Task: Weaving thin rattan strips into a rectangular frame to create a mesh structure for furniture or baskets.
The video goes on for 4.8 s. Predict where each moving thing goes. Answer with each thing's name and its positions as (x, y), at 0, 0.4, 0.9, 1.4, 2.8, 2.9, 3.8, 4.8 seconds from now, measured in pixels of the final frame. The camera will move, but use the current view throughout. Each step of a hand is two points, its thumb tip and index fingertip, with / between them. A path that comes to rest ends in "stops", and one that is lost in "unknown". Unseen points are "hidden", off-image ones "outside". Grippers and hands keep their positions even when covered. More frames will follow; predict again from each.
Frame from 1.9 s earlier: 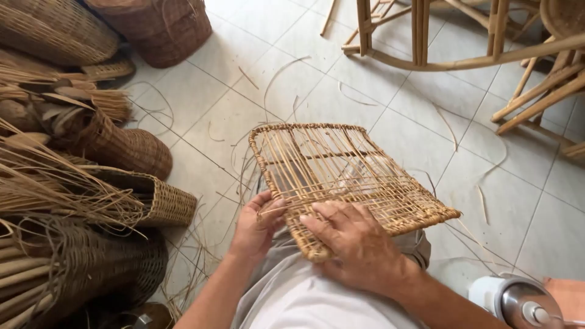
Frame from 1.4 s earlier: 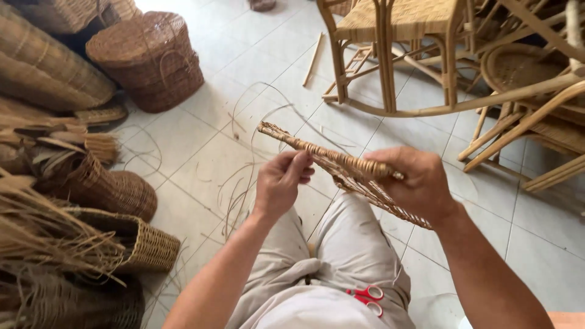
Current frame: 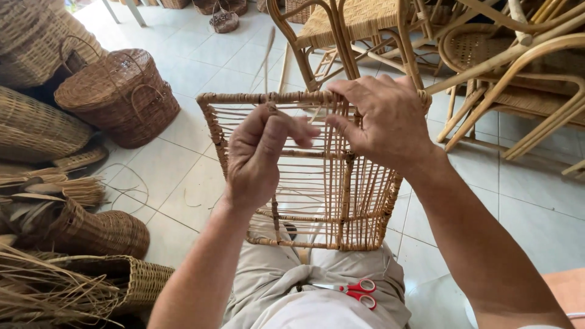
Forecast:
rectangular woven rattan frame: (306, 171) (306, 173) (308, 178) (313, 178) (315, 183) (315, 186) (319, 194) (276, 285)
short thin rattan strip: (269, 91) (289, 139) (299, 134) (288, 136) (337, 85) (334, 71) (318, 101) (290, 277)
left hand: (282, 123)/(299, 130) (293, 166)/(298, 182) (310, 163)/(320, 180) (295, 164)/(310, 181) (345, 120)/(350, 137) (353, 44)/(343, 73) (335, 152)/(325, 131) (238, 314)/(235, 318)
right hand: (326, 116)/(330, 84) (330, 103)/(329, 91) (333, 94)/(328, 105) (340, 93)/(325, 105) (329, 104)/(353, 126) (335, 120)/(331, 117) (324, 133)/(344, 151) (346, 221)/(340, 214)

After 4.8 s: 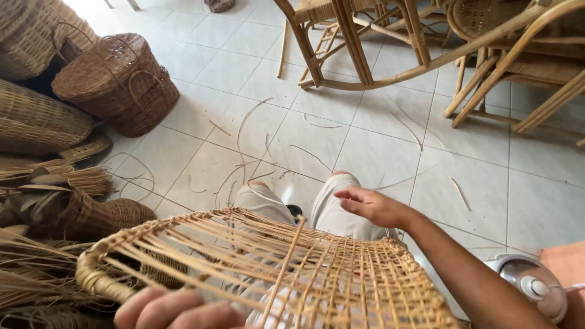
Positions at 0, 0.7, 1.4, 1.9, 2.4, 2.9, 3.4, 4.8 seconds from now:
rectangular woven rattan frame: (274, 270) (274, 279) (285, 268) (318, 226) (315, 215) (308, 218) (322, 210) (256, 201)
short thin rattan strip: (288, 260) (286, 285) (300, 274) (332, 241) (308, 325) (301, 314) (307, 214) (253, 225)
left hand: (235, 301)/(234, 305) outside outside/(294, 323) (333, 291)/(330, 282) (321, 320)/(323, 314) (313, 315)/(316, 309) (344, 257)/(344, 253) (306, 248)/(304, 249)
right hand: (344, 202)/(338, 196) (306, 203)/(309, 215) (324, 225)/(308, 207) (362, 279)/(342, 259) (360, 268)/(339, 257) (355, 247)/(335, 242) (379, 261)/(356, 254) (321, 188)/(321, 174)

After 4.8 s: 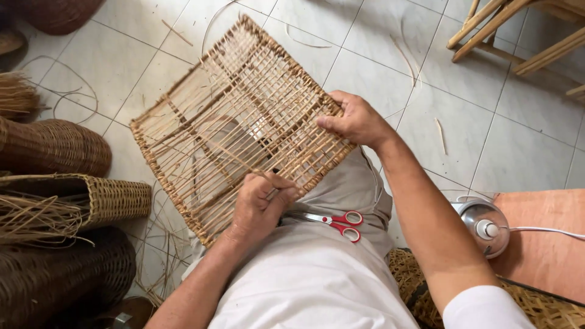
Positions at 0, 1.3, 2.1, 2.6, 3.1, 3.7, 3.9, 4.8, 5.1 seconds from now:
rectangular woven rattan frame: (242, 133) (233, 140) (233, 142) (228, 144) (232, 150) (237, 157) (242, 149) (253, 155) (254, 155)
short thin rattan strip: (238, 159) (229, 159) (227, 157) (229, 158) (237, 156) (240, 154) (233, 167) (259, 158) (268, 163)
left hand: (296, 190)/(293, 191) (282, 186)/(282, 180) (277, 183)/(276, 178) (274, 180)/(274, 177) (238, 204)/(241, 200) (157, 166)/(141, 154) (159, 182)/(155, 164) (182, 198)/(179, 179) (160, 197)/(182, 190)
right hand: (318, 127)/(319, 110) (292, 164)/(292, 163) (308, 166)/(306, 161) (281, 198)/(282, 191) (259, 215)/(261, 219) (257, 215)/(266, 220) (261, 220)/(268, 224) (286, 216)/(293, 221) (285, 214)/(292, 222)

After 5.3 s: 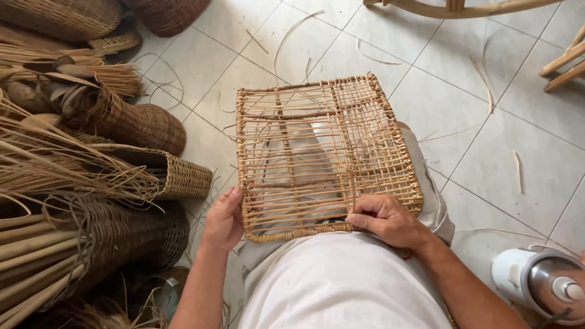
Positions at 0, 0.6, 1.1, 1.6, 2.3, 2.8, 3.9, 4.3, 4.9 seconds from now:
short thin rattan strip: (347, 174) (342, 169) (341, 171) (341, 175) (316, 152) (346, 169) (331, 151) hidden hidden
long thin rattan strip: hidden hidden hidden hidden hidden hidden (211, 156) (219, 165) (197, 182)
left hand: (236, 187)/(249, 183) (241, 196)/(240, 183) (331, 181)/(345, 148) (338, 167)/(337, 164) (283, 137)/(287, 131) unknown
right hand: (349, 220)/(359, 231) (349, 223)/(359, 231) (351, 222)/(355, 228) (357, 202)/(347, 209) (346, 207)/(348, 215) (355, 207)/(353, 214) (357, 193)/(357, 212) (367, 186)/(358, 206) (382, 185)/(356, 206)

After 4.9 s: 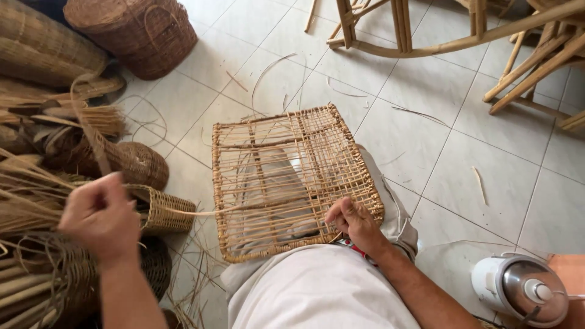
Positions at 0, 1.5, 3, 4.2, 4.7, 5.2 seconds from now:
long thin rattan strip: (174, 211) (190, 232) (309, 201) (295, 206) (368, 198) (374, 195)
right hand: (348, 202)/(328, 225) (350, 201)/(324, 223) (354, 191)/(344, 219) (364, 187)/(338, 213) (364, 188)/(341, 212) (365, 191)/(336, 214)

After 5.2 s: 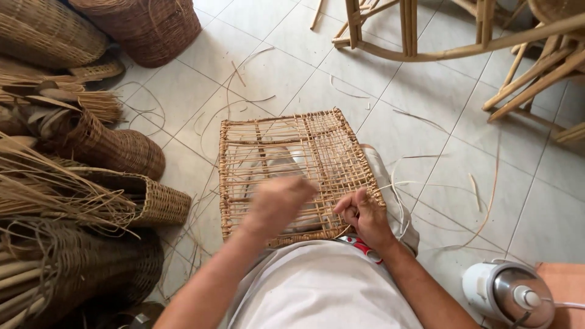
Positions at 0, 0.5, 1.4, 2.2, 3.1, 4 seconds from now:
long thin rattan strip: (375, 190) (368, 186) (353, 195) (363, 191) (340, 162) (331, 192)
left hand: (305, 192)/(308, 192) (208, 173)/(208, 175) (323, 200)/(337, 193) (304, 226)/(305, 221) (321, 232)/(317, 231) (315, 227)/(310, 221)
right hand: (366, 187)/(337, 209) (362, 184)/(344, 210) (361, 185)/(344, 216) (378, 179)/(344, 201) (310, 185)/(307, 213) (323, 233)/(329, 233)

